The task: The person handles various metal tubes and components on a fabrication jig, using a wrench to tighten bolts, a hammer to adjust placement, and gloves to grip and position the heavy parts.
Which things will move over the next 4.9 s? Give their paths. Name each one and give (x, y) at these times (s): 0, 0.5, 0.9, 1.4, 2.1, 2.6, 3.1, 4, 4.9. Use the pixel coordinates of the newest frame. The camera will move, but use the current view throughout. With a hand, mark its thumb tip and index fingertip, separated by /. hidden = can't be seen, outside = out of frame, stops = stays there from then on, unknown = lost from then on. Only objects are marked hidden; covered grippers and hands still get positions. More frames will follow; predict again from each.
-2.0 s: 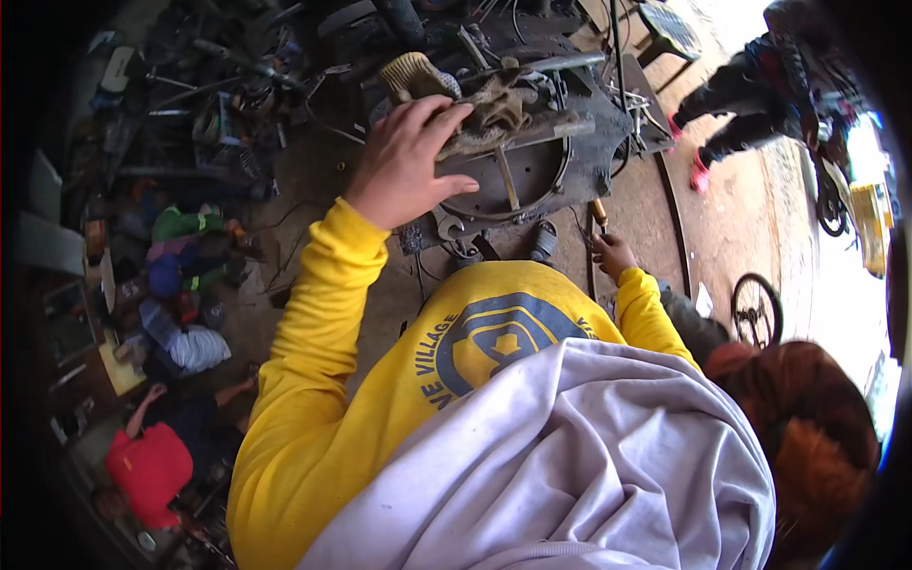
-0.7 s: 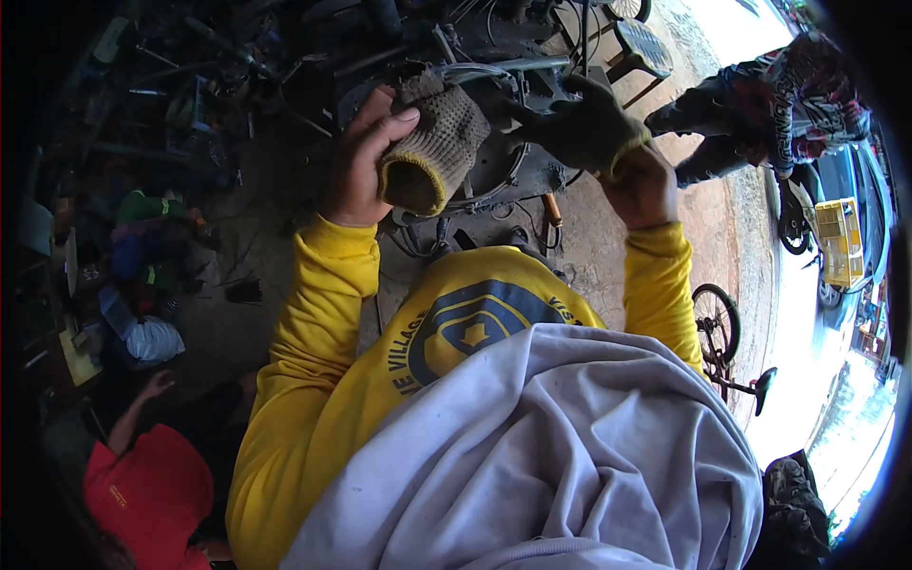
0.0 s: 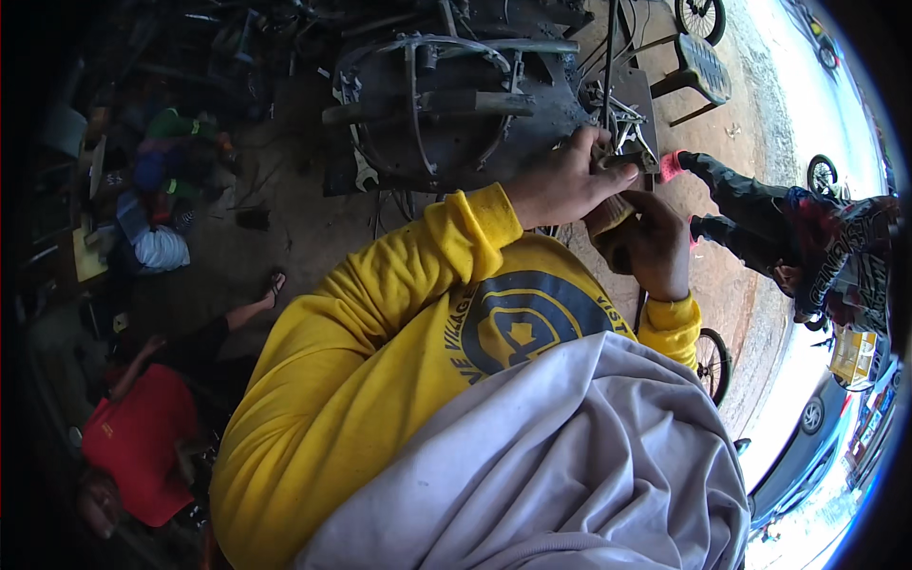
grey knit work glove with yellow cuff trim: (610, 199) (617, 156) (608, 142) (596, 139) (548, 93) (580, 174) (557, 177) (525, 71) (521, 169)
dark knit work glove with yellow cuff trim: (618, 251) (609, 214) (548, 237) (552, 237) hidden hidden (583, 224) hidden hidden
left hand: (624, 176)/(602, 145) (573, 190)/(570, 191) (582, 132)/(604, 134) (615, 175)/(628, 157) (576, 39)/(617, 50) (596, 208)/(600, 188) (617, 176)/(616, 169) (560, 13)/(588, 23) (577, 171)/(571, 158)
right hand: (624, 213)/(618, 196) (633, 175)/(626, 168) (572, 208)/(588, 208) (549, 209)/(559, 195) (522, 210)/(531, 212) (573, 191)/(570, 162) (566, 178)/(553, 157) (516, 187)/(518, 167) (546, 161)/(542, 155)

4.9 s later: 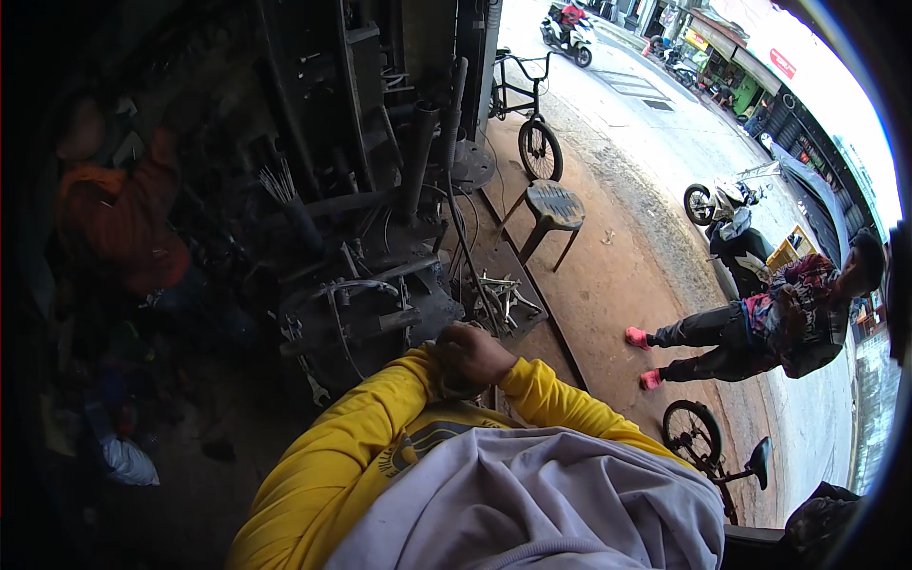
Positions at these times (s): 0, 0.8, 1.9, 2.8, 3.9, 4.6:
grey knit work glove with yellow cuff trim: (436, 365) (445, 356) (464, 355) (449, 377) (467, 299) (456, 287)
dark knit work glove with yellow cuff trim: hidden (480, 349) (493, 314) (475, 293) hidden (467, 331)
left hand: (478, 348)/(470, 340) (487, 333)/(485, 333) (494, 341)/(487, 335) (495, 366)/(497, 348) (478, 286)/(467, 275) (483, 301)/(480, 278)
right hand: (440, 350)/(438, 347) (484, 334)/(488, 315) (490, 328)/(483, 314) (451, 294)/(440, 255) (434, 314)/(423, 282) (426, 336)/(410, 308)

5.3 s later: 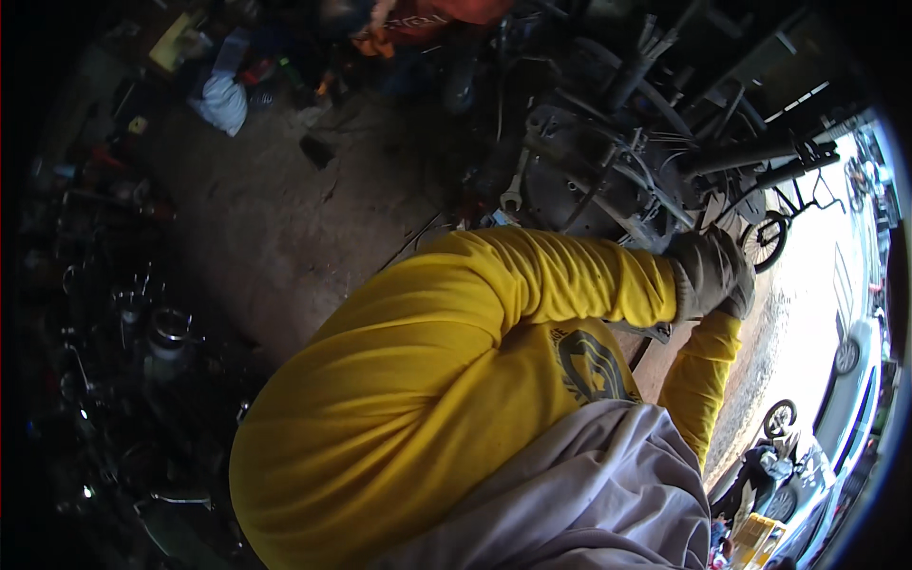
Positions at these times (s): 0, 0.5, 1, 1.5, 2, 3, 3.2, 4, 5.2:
grey knit work glove with yellow cuff trim: (701, 271) (725, 285) (716, 259) (726, 295) (684, 262) (693, 245) (685, 256) (664, 257) (637, 243)
dark knit work glove with yellow cuff trim: (738, 288) (749, 271) (761, 251) (728, 224) (746, 236) (772, 225) (757, 225) hidden (631, 295)
left hand: (721, 266)/(717, 248) (736, 267)/(725, 259) (753, 269)/(744, 249) (764, 268)/(750, 264) (722, 274)/(722, 261) (705, 261)/(704, 245) (697, 280)/(694, 262) (704, 270)/(699, 258) (662, 265)/(664, 255)
right hand: (708, 248)/(718, 226) (711, 254)/(720, 231) (776, 227)/(767, 203) (762, 196)/(745, 181) (789, 228)/(756, 192) (826, 216)/(800, 156) (816, 217)/(801, 154) (698, 223)/(674, 233) (631, 226)/(619, 233)

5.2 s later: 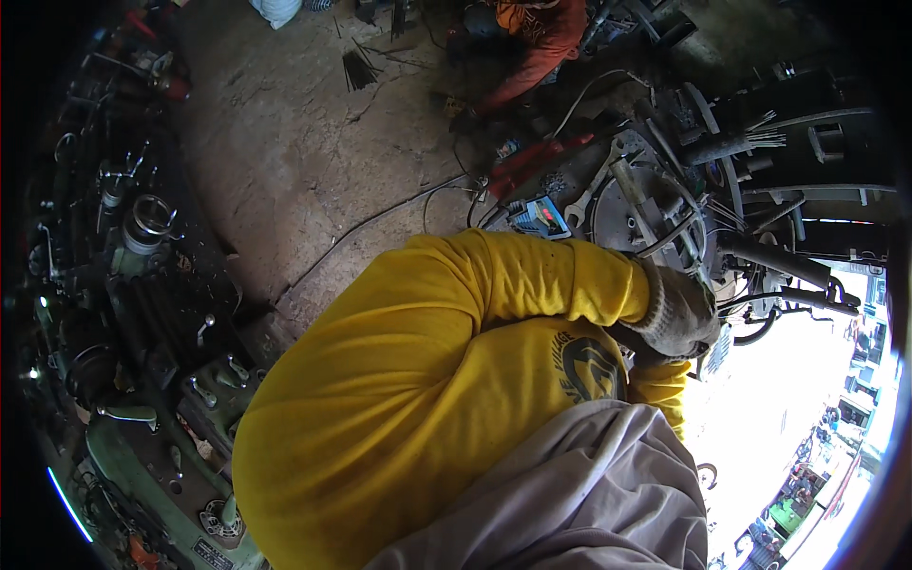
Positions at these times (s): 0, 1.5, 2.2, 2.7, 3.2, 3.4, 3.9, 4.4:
grey knit work glove with yellow cuff trim: (675, 311) (663, 251) (656, 257) (655, 264) (659, 260) (651, 262) (651, 258) (645, 262)
dark knit work glove with yellow cuff trim: (644, 346) (700, 299) (703, 305) (704, 306) (710, 305) (700, 304) stops
left hand: (689, 341)/(693, 331) (693, 243)/(704, 241) (700, 261)/(719, 226) (676, 221)/(700, 229) (682, 281)/(673, 270) (682, 277)/(677, 269) (680, 206)/(686, 240) (684, 263)/(692, 228)
right hand: (670, 287)/(656, 286) (674, 256)/(690, 231) (688, 260)/(693, 243) (694, 261)/(691, 249) (700, 259)/(703, 240) (685, 261)/(688, 240) (680, 258)/(684, 245) (686, 264)/(686, 246)

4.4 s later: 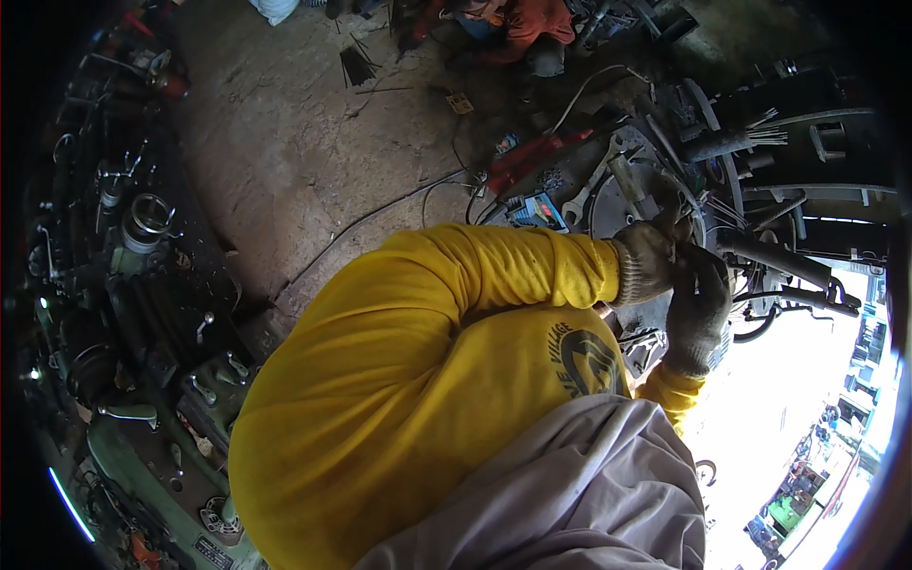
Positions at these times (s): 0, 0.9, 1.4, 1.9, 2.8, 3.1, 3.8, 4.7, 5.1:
grey knit work glove with yellow cuff trim: (644, 261) (621, 254) (529, 231) (504, 220) (557, 173) (551, 166) (537, 173) (581, 136) (572, 147)
dark knit work glove with yellow cuff trim: (698, 308) (697, 315) (681, 309) (671, 301) (618, 372) (633, 362) (664, 326) (593, 248) (586, 244)
left hand: (683, 262)/(692, 226) (658, 277)/(649, 264) (571, 247)/(578, 227) (547, 237)/(551, 219) (592, 193)/(591, 174) (586, 185)/(584, 167) (575, 187)/(570, 169) (611, 173)/(602, 175) (606, 176)/(599, 180)
right hand: (685, 263)/(685, 244) (691, 270)/(698, 254) (670, 265)/(690, 247) (655, 258)/(670, 241) (624, 340)/(638, 334) (639, 323)/(647, 320) (656, 293)/(671, 279) (580, 206)/(599, 200) (585, 201)/(588, 204)

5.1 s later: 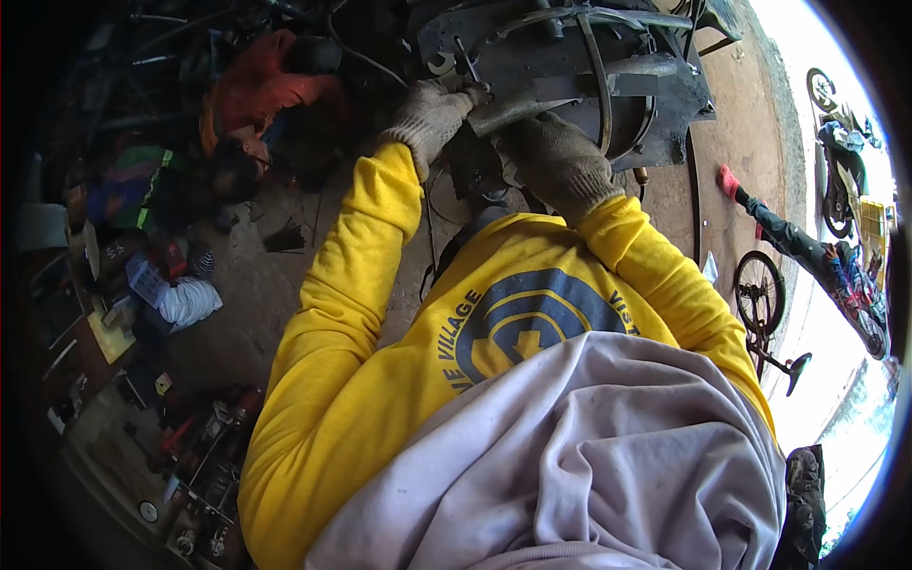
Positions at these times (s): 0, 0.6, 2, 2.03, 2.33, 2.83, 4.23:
grey knit work glove with yellow cuff trim: (429, 120) (429, 117) (409, 115) (410, 114) (411, 119) (409, 123) (425, 118)
dark knit work glove with yellow cuff trim: (559, 162) (574, 179) (681, 196) (679, 193) (671, 177) (686, 160) (692, 130)
left hand: (480, 90)/(482, 95) (489, 89)/(473, 99) (477, 89)/(463, 96) (476, 90)/(463, 97) (478, 88)/(468, 97) (471, 94)/(463, 98) (488, 99)/(480, 107)
right hand: (505, 142)/(510, 130) (522, 159)/(519, 139) (652, 161)/(675, 138) (654, 155)/(670, 138) (645, 139)/(651, 130) (649, 127)/(644, 130) (650, 106)/(655, 104)

